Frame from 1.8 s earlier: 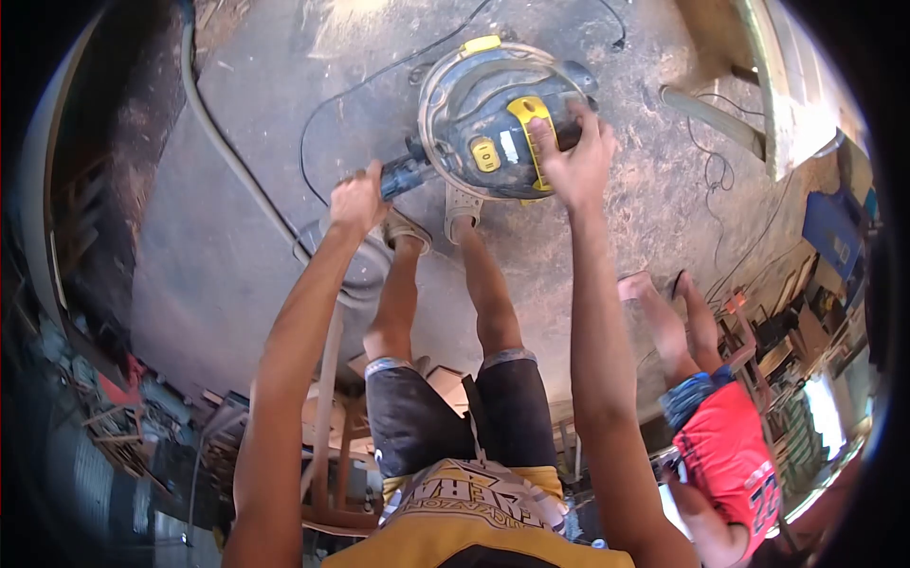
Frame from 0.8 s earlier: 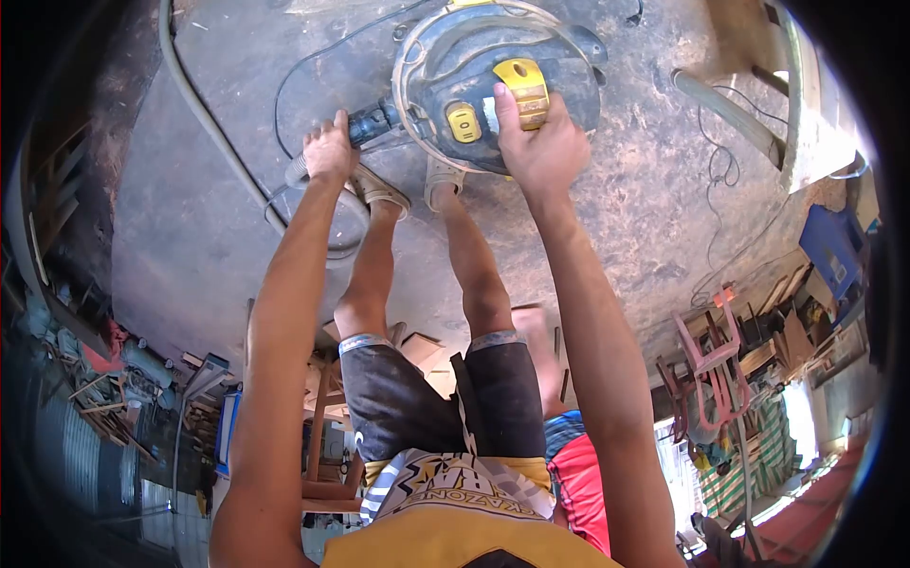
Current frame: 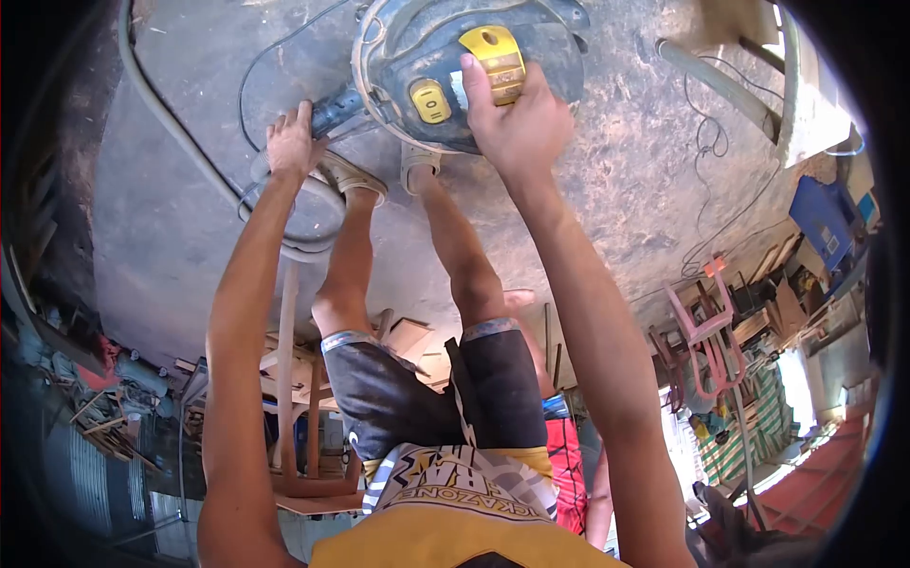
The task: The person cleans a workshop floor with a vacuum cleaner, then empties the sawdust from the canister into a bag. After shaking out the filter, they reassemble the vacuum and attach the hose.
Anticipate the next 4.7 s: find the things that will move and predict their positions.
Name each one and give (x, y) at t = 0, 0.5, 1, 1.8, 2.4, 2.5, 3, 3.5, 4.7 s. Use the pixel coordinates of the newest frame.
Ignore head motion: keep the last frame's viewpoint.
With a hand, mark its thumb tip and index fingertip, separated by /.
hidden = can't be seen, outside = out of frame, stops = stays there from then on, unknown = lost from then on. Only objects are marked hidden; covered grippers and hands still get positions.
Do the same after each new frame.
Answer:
grey and yellow canister vacuum cleaner: (466, 71) (472, 69) (466, 65) (470, 60) (505, 46) (493, 45) (441, 54) (446, 59) (463, 71)
grey ribbed vacuum hose: (239, 207) (241, 199) (237, 200) (224, 182) (229, 153) (225, 162) (222, 207) (214, 195) (231, 194)
left hand: (322, 137)/(310, 105) (320, 134)/(309, 103) (322, 128)/(310, 97) (329, 138)/(318, 102) (349, 129)/(340, 87) (349, 126)/(340, 90) (350, 119)/(344, 88) (345, 118)/(340, 89) (337, 128)/(319, 104)
right hand: (462, 68)/(509, 92) (460, 70)/(509, 92) (459, 70)/(508, 91) (458, 71)/(506, 91) (472, 66)/(519, 88) (465, 66)/(514, 87) (462, 63)/(506, 87) (480, 81)/(516, 88) (485, 83)/(507, 91)

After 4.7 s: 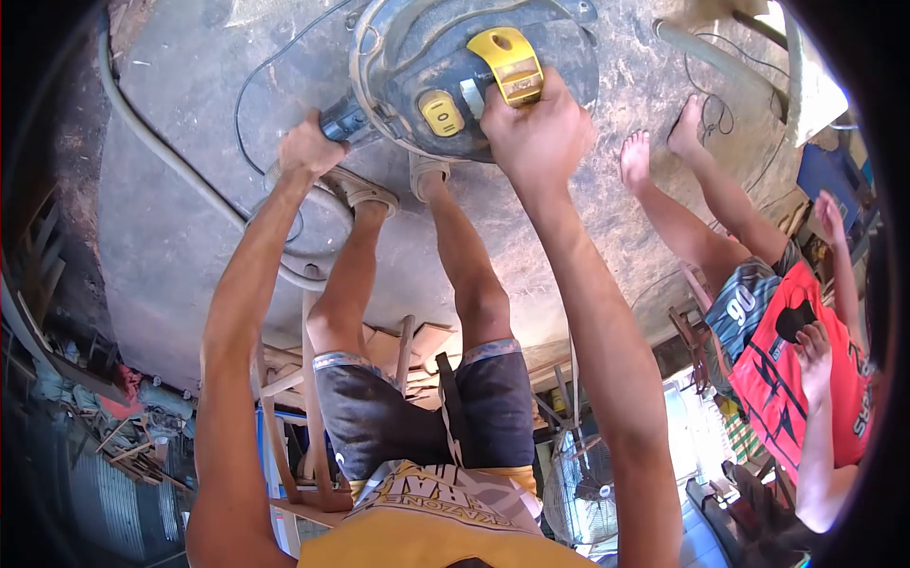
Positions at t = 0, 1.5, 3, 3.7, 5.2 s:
grey and yellow canister vacuum cleaner: (473, 78) (253, 356) (514, 486) (621, 458) (618, 443)
grey ribbed vacuum hose: (239, 224) (206, 361) hidden (643, 452) (660, 429)
black power cord: (252, 78) (180, 278) hidden hidden (656, 380)
left hand: (341, 145)/(320, 122) (176, 306)/(180, 310) (644, 530)/(655, 512) (632, 461)/(624, 440) (621, 437)/(616, 427)
right hand: (499, 89)/(522, 97) (551, 520)/(645, 472) (534, 494)/(534, 484) (605, 468)/(604, 468) (613, 446)/(609, 445)

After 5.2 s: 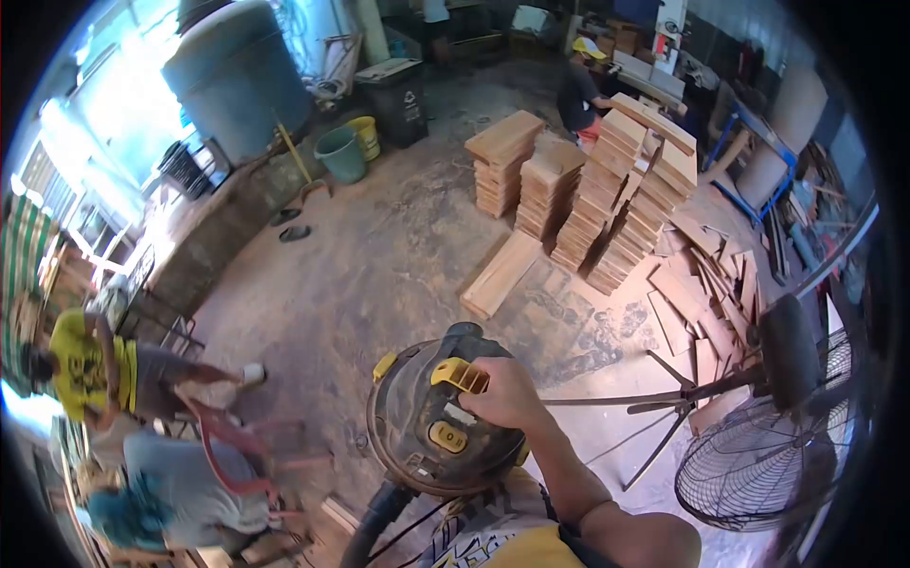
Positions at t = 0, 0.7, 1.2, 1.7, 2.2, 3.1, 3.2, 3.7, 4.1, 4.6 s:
grey and yellow canister vacuum cleaner: (445, 412) (389, 142) (418, 70) (460, 46) (506, 51) (537, 92) (539, 99) (541, 111) (542, 118) (542, 120)
grey ribbed vacuum hose: (361, 542) (273, 208) (321, 71) (387, 46) (443, 47) (493, 73) (499, 74) (513, 83) (516, 99) (522, 82)
black power cord: (405, 531) (322, 157) (371, 57) (419, 40) (471, 37) (511, 58) (515, 60) (531, 70) (516, 66) (523, 50)
left hand: (434, 422)/(445, 417) (355, 123)/(368, 137) (390, 45)/(399, 57) (393, 24)/(402, 32) (450, 22)/(454, 29) (518, 55)/(515, 58) (522, 58)/(519, 61) (529, 65)/(527, 67) (517, 58)/(517, 58) (518, 45)/(519, 48)
right hand: (463, 397)/(472, 384) (392, 102)/(401, 105) (424, 40)/(429, 44) (459, 25)/(464, 28) (507, 32)/(511, 36) (541, 80)/(541, 86) (540, 86)/(541, 92) (539, 101)/(539, 102) (542, 107)/(541, 108) (519, 60)/(517, 63)

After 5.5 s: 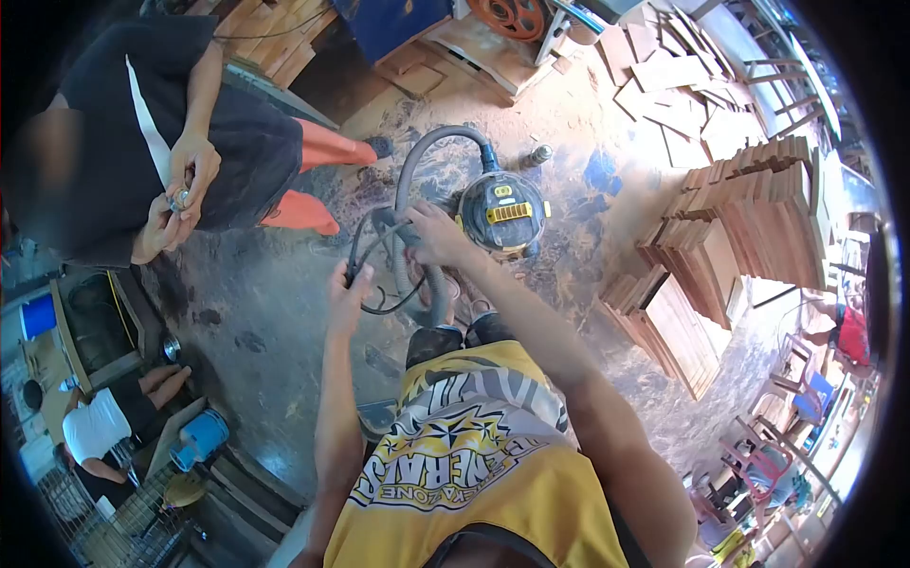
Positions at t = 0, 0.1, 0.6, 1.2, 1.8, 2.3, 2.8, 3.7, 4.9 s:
grey ribbed vacuum hose: (412, 270) (411, 269) (414, 251) (469, 252) (437, 233) (413, 223) (372, 183) stops
black power cord: (373, 263) (367, 257) (419, 193) (445, 367) (258, 197) (362, 268) (440, 241) (434, 288) (168, 409)
left hand: (367, 269)/(364, 271) (353, 263)/(350, 261) (493, 260)/(482, 231) (215, 254)/(299, 307) (189, 116)/(191, 139) (349, 322)/(344, 321) (424, 319)/(416, 318) (473, 344)/(479, 331) outside
right hand: (404, 246)/(405, 216) (409, 249)/(415, 234) (335, 103)/(292, 138) outside (499, 302)/(503, 303) (468, 265)/(470, 262) (447, 263)/(452, 244) (379, 234)/(378, 252) (140, 339)/(142, 319)

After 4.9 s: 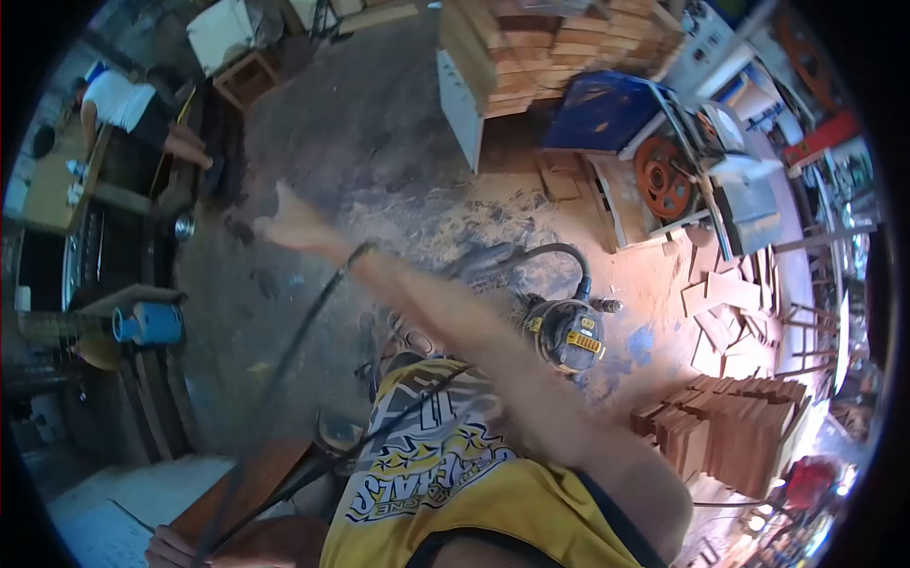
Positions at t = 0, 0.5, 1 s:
black power cord: (299, 341) (297, 184) (362, 51)
left hand: outside (230, 227)/(222, 206) (296, 59)/(314, 76)
right hand: (274, 227)/(281, 207) (274, 140)/(271, 136) outside

